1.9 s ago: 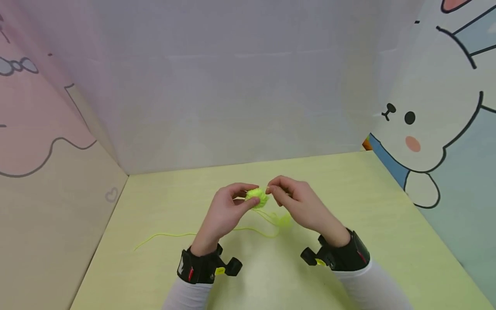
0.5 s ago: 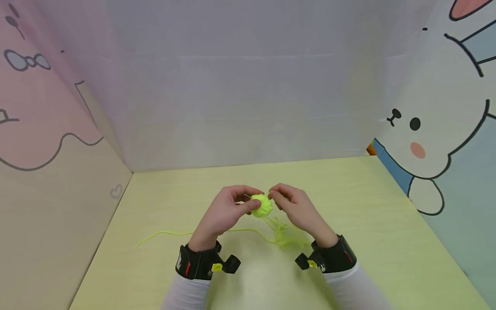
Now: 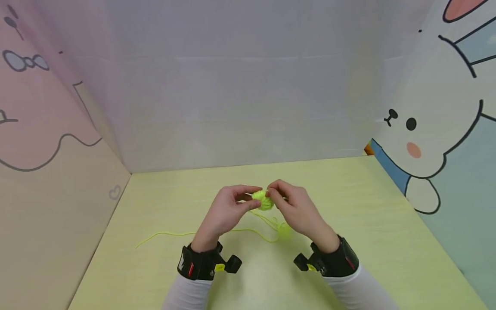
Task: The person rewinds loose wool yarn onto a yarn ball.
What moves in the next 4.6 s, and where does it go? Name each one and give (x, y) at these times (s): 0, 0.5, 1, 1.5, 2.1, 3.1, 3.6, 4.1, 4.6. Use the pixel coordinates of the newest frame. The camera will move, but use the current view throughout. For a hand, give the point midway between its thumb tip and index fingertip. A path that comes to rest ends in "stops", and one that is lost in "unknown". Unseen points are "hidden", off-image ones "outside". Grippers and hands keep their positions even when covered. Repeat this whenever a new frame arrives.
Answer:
neon yellow yarn ball: (263, 200) (258, 188) (259, 190) (265, 206) (259, 192) (259, 206) (257, 202) (251, 191) (251, 189)
left hand: (261, 198) (253, 188) (252, 190) (260, 204) (255, 191) (252, 204) (253, 202) (246, 192) (244, 191)
right hand: (266, 194) (256, 211) (256, 213) (270, 189) (263, 207) (261, 206) (268, 196) (260, 217) (254, 221)

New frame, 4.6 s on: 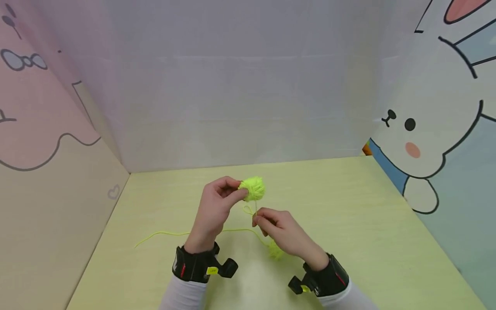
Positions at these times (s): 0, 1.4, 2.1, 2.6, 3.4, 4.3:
neon yellow yarn ball: (253, 189) (255, 190) (259, 199) (268, 208) (262, 196) (258, 199)
left hand: (246, 190) (248, 191) (249, 197) (260, 207) (256, 198) (248, 198)
right hand: (255, 221) (263, 212) (258, 216) (277, 196) (269, 211) (262, 210)

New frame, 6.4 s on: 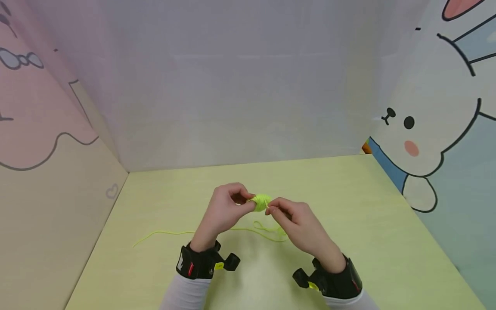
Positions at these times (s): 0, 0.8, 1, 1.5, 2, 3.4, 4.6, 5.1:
neon yellow yarn ball: (261, 202) (260, 192) (263, 194) (258, 201) (258, 204) (261, 206) (259, 191) (250, 181)
left hand: (253, 203) (253, 195) (254, 196) (248, 200) (251, 204) (254, 206) (262, 188) (248, 178)
right hand: (266, 212) (259, 216) (260, 217) (259, 213) (262, 202) (265, 197) (269, 183) (255, 205)

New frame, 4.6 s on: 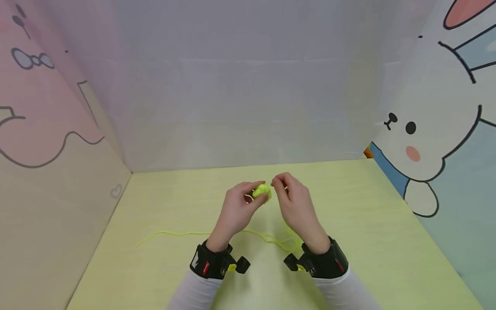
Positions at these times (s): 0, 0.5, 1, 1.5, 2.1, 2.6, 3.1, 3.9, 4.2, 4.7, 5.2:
neon yellow yarn ball: (262, 192) (254, 182) (258, 204) (255, 196) (254, 188) (263, 204) (263, 202) (259, 186) (261, 197) (264, 203) (262, 192)
left hand: (265, 189) (252, 178) (260, 196) (257, 195) (255, 186) (264, 199) (266, 199) (257, 182) (261, 191) (266, 200) (257, 187)
right hand: (272, 184) (258, 205) (265, 201) (266, 198) (254, 217) (261, 210) (279, 194) (254, 219) (262, 209) (274, 194) (260, 216)

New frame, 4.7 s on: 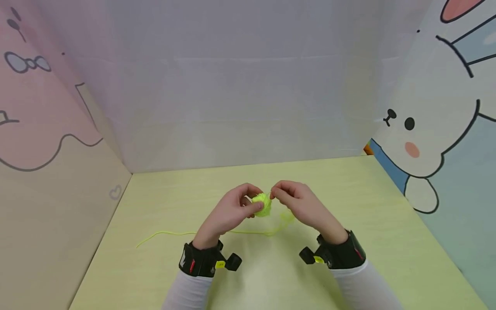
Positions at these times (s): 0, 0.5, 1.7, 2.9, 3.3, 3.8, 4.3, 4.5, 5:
neon yellow yarn ball: (261, 204) (259, 193) (260, 192) (261, 205) (259, 191) (266, 195) (263, 205) (262, 203) (262, 193)
left hand: (263, 201) (254, 188) (257, 189) (262, 202) (258, 188) (261, 191) (263, 202) (263, 199) (259, 190)
right hand: (270, 196) (257, 217) (265, 210) (273, 194) (258, 216) (258, 216) (278, 195) (272, 194) (255, 217)

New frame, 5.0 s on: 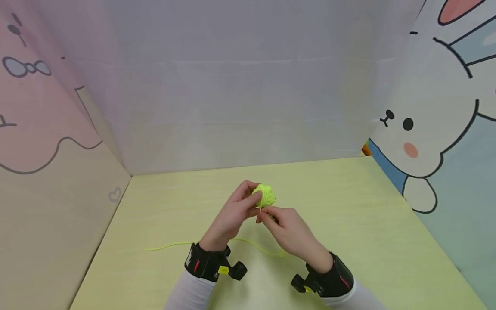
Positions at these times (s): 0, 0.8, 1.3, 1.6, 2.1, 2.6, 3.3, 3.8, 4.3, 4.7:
neon yellow yarn ball: (263, 195) (261, 207) (258, 193) (260, 189) (263, 202) (262, 198) (262, 197) (265, 206) (264, 190) (264, 199)
left hand: (261, 192) (263, 202) (257, 190) (254, 187) (261, 196) (263, 193) (260, 190) (266, 199) (261, 184) (265, 191)
right hand: (257, 219) (274, 197) (262, 205) (255, 219) (271, 204) (271, 203) (266, 209) (276, 199) (257, 217) (259, 217)

